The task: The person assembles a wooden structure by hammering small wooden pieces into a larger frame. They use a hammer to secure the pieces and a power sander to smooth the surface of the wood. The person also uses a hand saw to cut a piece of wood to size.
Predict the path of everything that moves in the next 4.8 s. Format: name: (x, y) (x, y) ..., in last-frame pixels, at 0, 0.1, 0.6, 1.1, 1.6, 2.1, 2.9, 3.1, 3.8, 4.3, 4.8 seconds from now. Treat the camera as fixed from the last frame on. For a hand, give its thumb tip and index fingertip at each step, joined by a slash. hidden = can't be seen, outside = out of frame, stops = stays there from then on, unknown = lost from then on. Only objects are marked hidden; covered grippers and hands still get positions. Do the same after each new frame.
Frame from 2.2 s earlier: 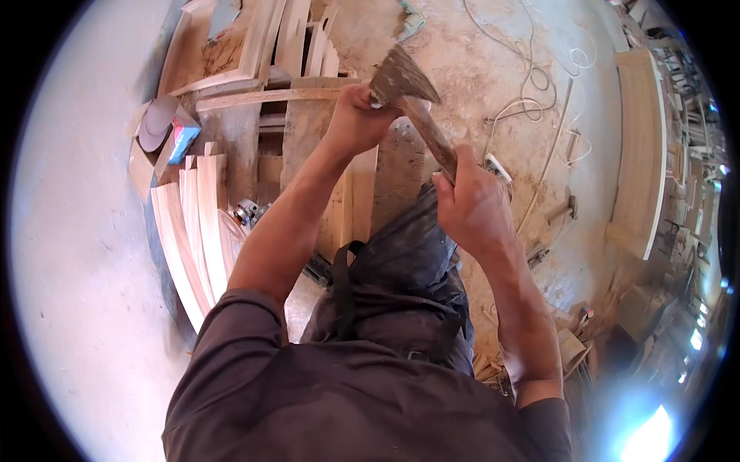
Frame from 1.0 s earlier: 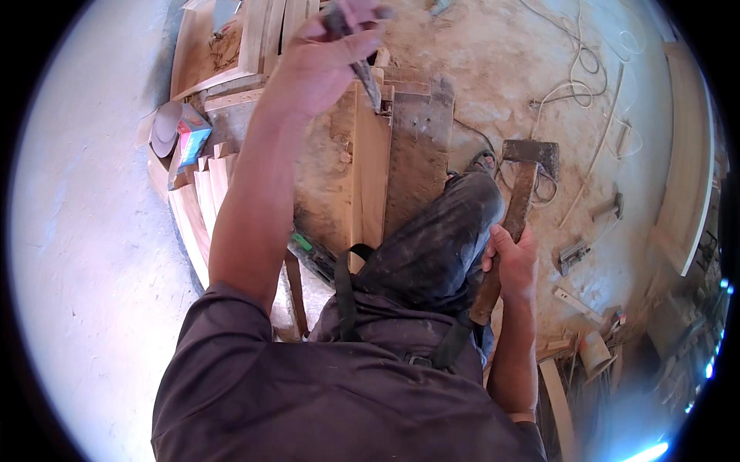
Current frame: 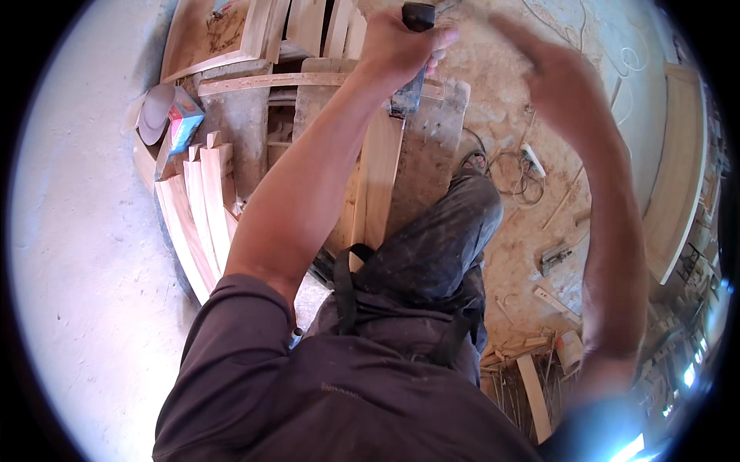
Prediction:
hatchet with wooden handle: (503, 28) (477, 27) (465, 19) (506, 152) (494, 210) (481, 221) (430, 248) (424, 275) (433, 261) (439, 245) (431, 249)
flat steel plane blade: (412, 76) (405, 80) (407, 77) (307, 102) (410, 206) (404, 148) (402, 137) stops
left hand: (455, 37)/(439, 39) (448, 41)/(432, 43) (442, 37)/(430, 41) (279, 53)/(293, 46) (426, 197)/(431, 191) (417, 208)/(428, 198) (410, 192)/(422, 176) (404, 195)/(418, 182) (410, 192)/(422, 177) stops
right hand: (534, 58)/(517, 3) (522, 72)/(486, 16) (522, 65)/(475, 7) (491, 190)/(500, 151) (473, 240)/(486, 207) (462, 267)/(483, 226) (464, 248)/(471, 249) (456, 251)/(464, 255) (457, 249)/(469, 255) (463, 237)/(476, 243) (461, 243)/(471, 247)

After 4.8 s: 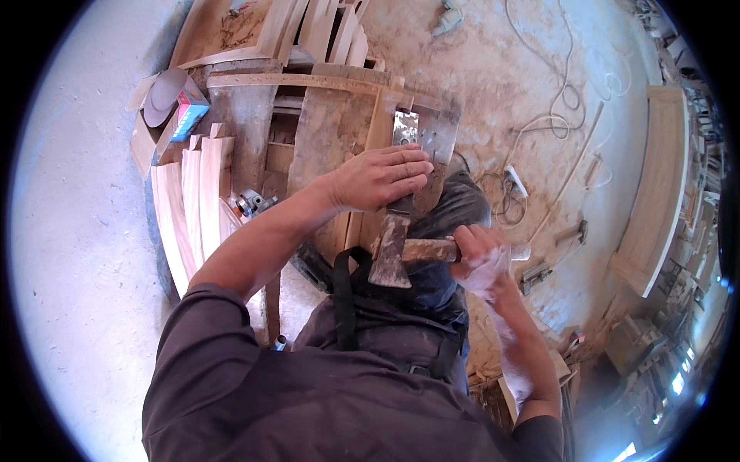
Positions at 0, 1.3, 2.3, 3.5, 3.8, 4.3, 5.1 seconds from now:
hatchet with wooden handle: (425, 249) (468, 220) (406, 179) hidden hidden hidden hidden
flat steel plane blade: (406, 139) (319, 126) hidden hidden hidden hidden hidden
short pale wooden strip: hidden hidden hidden (555, 65) (555, 65) (555, 65) (566, 24)
left hand: (408, 191)/(421, 179) (316, 72)/(321, 86) (365, 158)/(338, 135) (331, 188)/(299, 171) (329, 195)/(294, 189) (541, 85)/(524, 73) (555, 34)/(547, 27)
right hand: (454, 245)/(464, 247) (449, 247)/(454, 255) (390, 202)/(392, 203) (554, 148)/(550, 154) (578, 139)/(575, 142) (555, 72)/(555, 76) (571, 25)/(568, 23)

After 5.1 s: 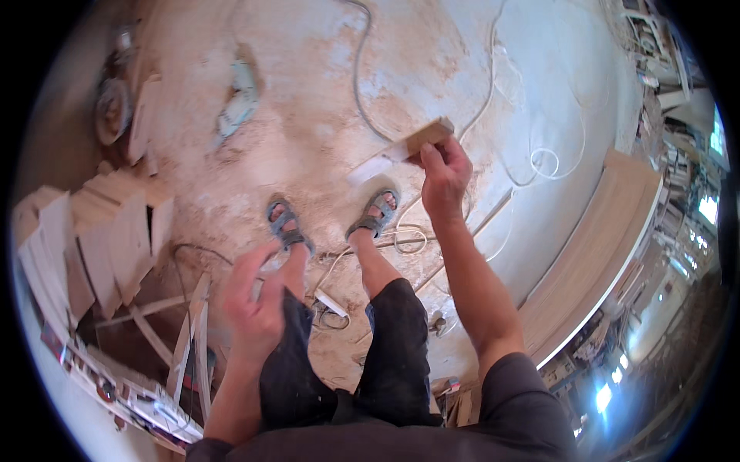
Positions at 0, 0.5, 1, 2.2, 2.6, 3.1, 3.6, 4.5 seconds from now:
short pale wooden strip: (400, 151) (169, 425) (163, 451) (140, 388) (142, 394) (147, 397) (147, 398) (150, 402)
left hand: (272, 275)/(265, 249) (186, 408)/(167, 408) (180, 436)/(160, 439) (140, 393)/(144, 395) (141, 393)/(148, 392) (152, 401)/(148, 398) (153, 399)/(152, 396) (158, 411)/(162, 406)
right hand: (426, 143)/(420, 134) (195, 405)/(156, 363) (157, 451)/(137, 437) (177, 400)/(182, 395) (183, 409)/(190, 407) (134, 385)/(130, 377) (133, 386)/(132, 377) (139, 390)/(142, 387)

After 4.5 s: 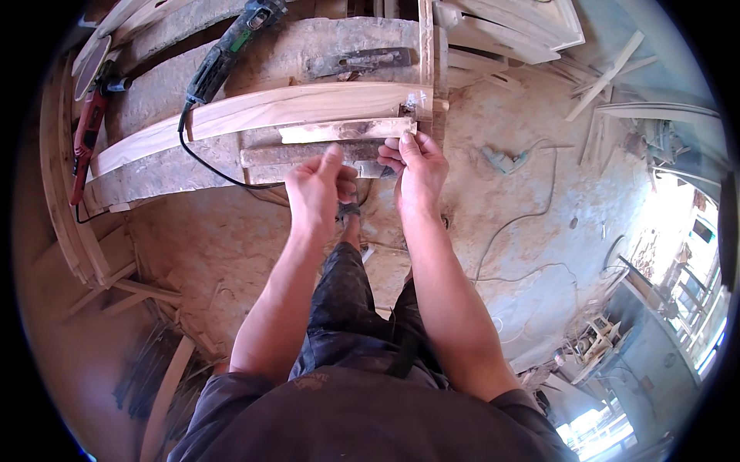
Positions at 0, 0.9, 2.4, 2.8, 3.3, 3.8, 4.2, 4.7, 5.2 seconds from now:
short pale wooden strip: (348, 131) (379, 133) (308, 171) (312, 178) (419, 199) (501, 259) (544, 293) (576, 322) (552, 350)
left hand: (336, 149)/(345, 158) (369, 139)/(371, 145) (305, 194)/(302, 178) (302, 203)/(295, 201) (412, 222)/(406, 213) (550, 249)/(547, 240) (566, 250)/(562, 242) (564, 320)/(561, 313) (544, 351)/(542, 346)
right hand: (405, 131)/(399, 132) (382, 170)/(384, 154) (330, 161)/(347, 145) (415, 238)/(419, 234) (443, 325)/(442, 322) (414, 338)/(411, 334) (334, 282)/(330, 276) (355, 261)/(355, 252) (351, 284)/(351, 269)

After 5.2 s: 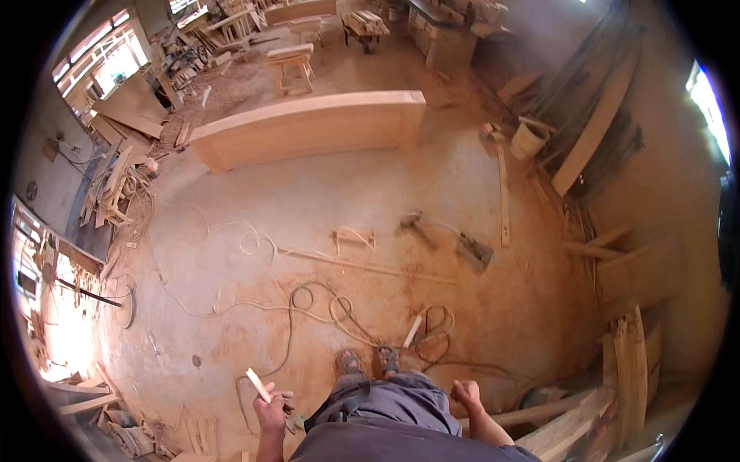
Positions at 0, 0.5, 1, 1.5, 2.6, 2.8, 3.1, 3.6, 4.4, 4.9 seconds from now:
short pale wooden strip: (262, 390) (220, 353) (318, 177) (421, 96) (436, 51) (429, 51) (415, 47) (398, 16) (397, 22) (396, 23)
wooden frame saw: hidden hidden hidden hidden (431, 56) (431, 56) (431, 56) (431, 56) (441, 55) (437, 71)
left hand: (280, 397)/(273, 386) (228, 344)/(222, 332) (331, 179)/(325, 170) (435, 98)/(424, 101) (434, 46)/(437, 50) (427, 48)/(427, 50) (410, 46)/(411, 46) (391, 13)/(392, 12) (396, 20)/(393, 22) (395, 21)/(393, 23)
right hand: (456, 382)/(457, 392) (426, 364)/(430, 362) (443, 335)/(446, 342) (494, 243)/(493, 242) (513, 155)/(513, 160) (519, 138)/(519, 141) (474, 60)/(473, 62) (456, 52)/(456, 53) (447, 44)/(450, 46) (443, 59)/(445, 60)

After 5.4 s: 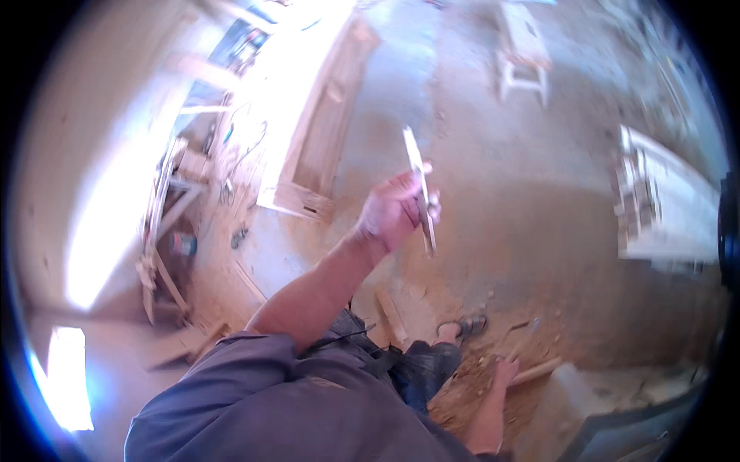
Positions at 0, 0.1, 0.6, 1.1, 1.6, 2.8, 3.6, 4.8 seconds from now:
short pale wooden strip: (420, 188) (373, 194) (226, 253) (189, 259) (176, 230) (161, 203) (177, 168) (181, 163)
wooden frame saw: (518, 370) (520, 350) (315, 238) (216, 264) (216, 227) (233, 177) (221, 144) (221, 139)
left hand: (412, 182)/(426, 179) (372, 196)/(381, 194) (228, 248)/(232, 257) (189, 265)/(191, 264) (174, 236)/(177, 232) (161, 203)/(162, 204) (177, 167)/(177, 168) (180, 162)/(182, 162)
right hand: (497, 359)/(510, 357) (488, 349)/(501, 342) (268, 272)/(273, 256) (190, 243)/(182, 234) (188, 218)/(189, 220) (206, 181)/(208, 180) (194, 154)/(193, 153) (194, 142)/(193, 141)

